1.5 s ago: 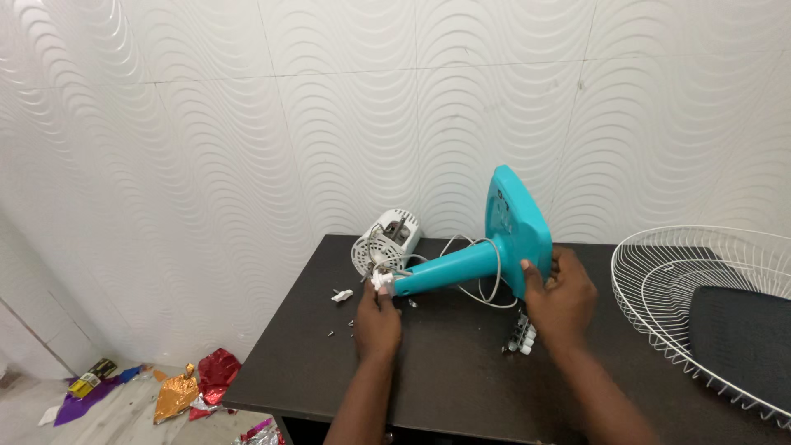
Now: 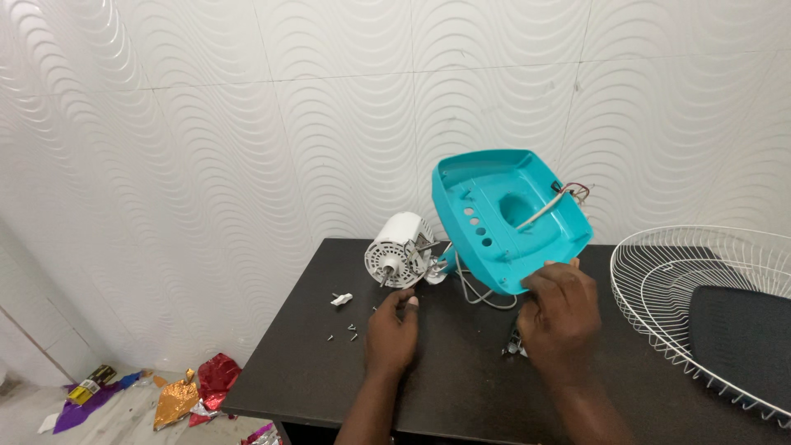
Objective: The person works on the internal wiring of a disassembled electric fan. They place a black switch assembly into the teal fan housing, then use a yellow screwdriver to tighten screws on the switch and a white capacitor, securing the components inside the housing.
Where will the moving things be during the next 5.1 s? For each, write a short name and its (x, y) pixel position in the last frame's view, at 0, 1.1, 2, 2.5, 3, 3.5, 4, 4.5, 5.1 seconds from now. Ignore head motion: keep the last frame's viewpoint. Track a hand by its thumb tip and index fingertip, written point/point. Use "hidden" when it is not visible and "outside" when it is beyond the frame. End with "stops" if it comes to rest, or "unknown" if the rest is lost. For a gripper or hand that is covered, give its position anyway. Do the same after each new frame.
teal fan housing: (509, 220) (451, 270) (450, 273) (453, 271) (459, 268) (484, 272) (484, 281) stops
black switch assembly with white buttons: (513, 341) (513, 341) (513, 341) (513, 341) (513, 341) (520, 343) (518, 345) (518, 340) (484, 291)
left hand: (414, 304)/(409, 297) (396, 294)/(389, 291) (390, 289)/(389, 290) (393, 292)/(390, 283) (437, 328)/(449, 299) (511, 364)/(496, 352) (502, 357)/(493, 360) (503, 348)/(499, 339) (481, 330)/(480, 320)
right hand: (535, 294)/(529, 282) (492, 327)/(482, 322) (556, 302)/(553, 285) (542, 318)/(543, 294) (538, 350)/(543, 326) (538, 351)/(540, 328) (533, 349)/(539, 333) (529, 340)/(534, 330) (485, 311)/(490, 300)

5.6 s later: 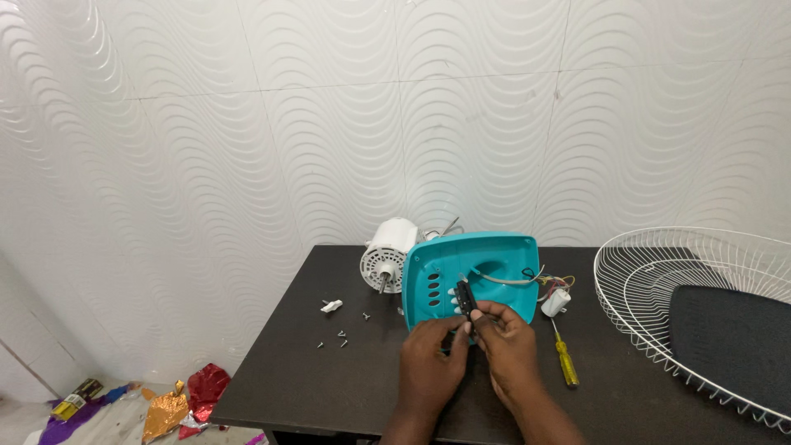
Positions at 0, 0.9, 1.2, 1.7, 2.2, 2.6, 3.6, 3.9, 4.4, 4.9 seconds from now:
teal fan housing: (471, 279) (477, 274) (463, 274) (462, 273) (466, 273) (463, 272) (459, 275) (456, 276) (444, 283) (445, 286)
black switch assembly with white buttons: (465, 298) (455, 301) (445, 309) (442, 310) (441, 310) (443, 311) (455, 315) (452, 314) (430, 319) (429, 322)
left hand: (467, 328)/(463, 322) (410, 300)/(401, 263) (406, 323)/(392, 292) (415, 321)/(413, 281) (424, 320)/(417, 307) (420, 319)/(418, 304) (431, 312)/(406, 303) (427, 313)/(401, 304) (403, 309)/(380, 299) (402, 309)/(382, 294)
right hand: (477, 316)/(476, 308) (464, 315)/(470, 304) (461, 320)/(460, 306) (457, 317)/(455, 304) (459, 319)/(455, 304) (459, 321)/(456, 306) (468, 322)/(478, 303) (482, 320)/(491, 307) (499, 304)/(529, 287) (547, 254)/(535, 248)

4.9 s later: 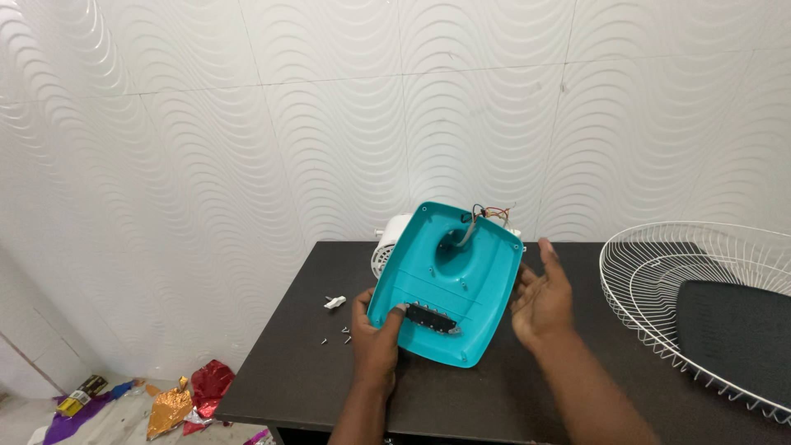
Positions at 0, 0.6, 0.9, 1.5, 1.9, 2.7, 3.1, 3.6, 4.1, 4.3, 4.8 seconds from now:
white capacitor: (515, 235) (482, 236) (490, 249) (478, 279) (470, 300) hidden hidden hidden (481, 304) (478, 305) (469, 322)
right hand: (549, 252)/(537, 246) (486, 259)/(492, 235) (493, 266)/(538, 219) (488, 254)/(480, 230) (466, 266)/(470, 255) (457, 256)/(474, 249) (455, 273)/(452, 263) (463, 296)/(461, 255) (461, 330)/(457, 304) stops

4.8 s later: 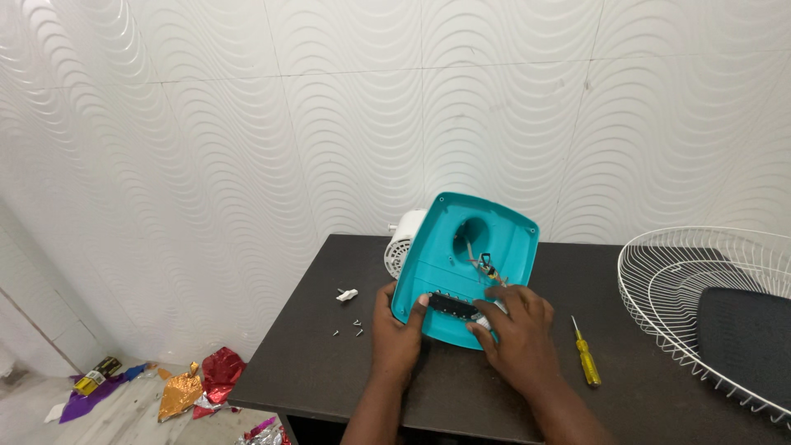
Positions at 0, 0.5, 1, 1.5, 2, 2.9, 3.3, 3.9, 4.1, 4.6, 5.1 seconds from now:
small metal screw: (357, 324) (357, 324) (357, 324) (357, 324) (357, 324) (357, 324) (359, 316) (418, 304) (432, 298) (430, 296) (427, 294)
left hand: (426, 294)/(406, 285) (426, 295)/(407, 287) (373, 293)/(369, 294) (340, 301)/(336, 307) (353, 322)/(353, 320) (354, 317)/(349, 315) (357, 314)/(356, 303) (423, 312)/(414, 303) (433, 300)/(425, 294) (431, 301)/(424, 296) (425, 297)/(418, 293)

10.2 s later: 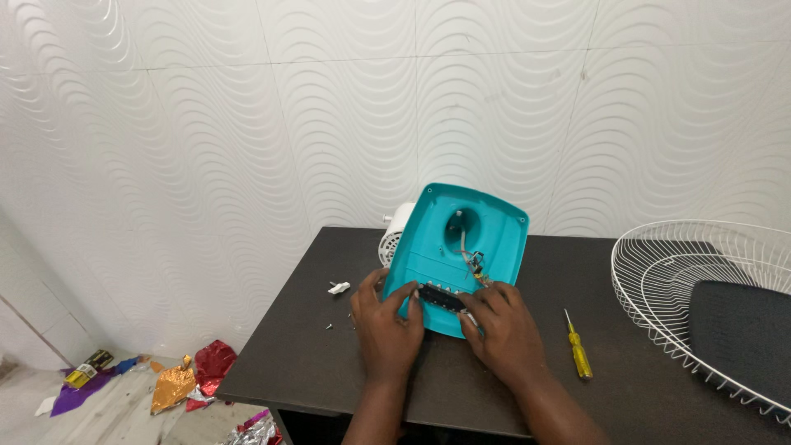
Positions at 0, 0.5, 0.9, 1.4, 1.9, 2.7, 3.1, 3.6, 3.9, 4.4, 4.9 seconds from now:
black switch assembly with white buttons: (440, 298) (441, 298) (440, 297) (440, 298) (439, 297) (438, 298) (450, 301) (452, 301) stops
white capacitor: (470, 319) (471, 319) (471, 318) (471, 319) (470, 318) hidden hidden hidden hidden (486, 318) (483, 320)
left hand: (415, 299)/(414, 286) (417, 295)/(412, 291) (414, 296)/(416, 281) (411, 298)/(416, 285) (414, 297)/(414, 287) (412, 299)/(414, 288) (407, 292)/(400, 274) (435, 301)/(406, 275) (441, 301)/(408, 281) stops
right hand: (461, 317)/(462, 294) (460, 318)/(460, 294) (460, 317)/(461, 294) (461, 318)/(462, 295) (461, 318)/(461, 294) (461, 316)/(461, 293) (474, 319)/(473, 298) (480, 313)/(476, 297) (483, 311)/(478, 297) (475, 322)/(482, 293) (476, 322)/(479, 299)

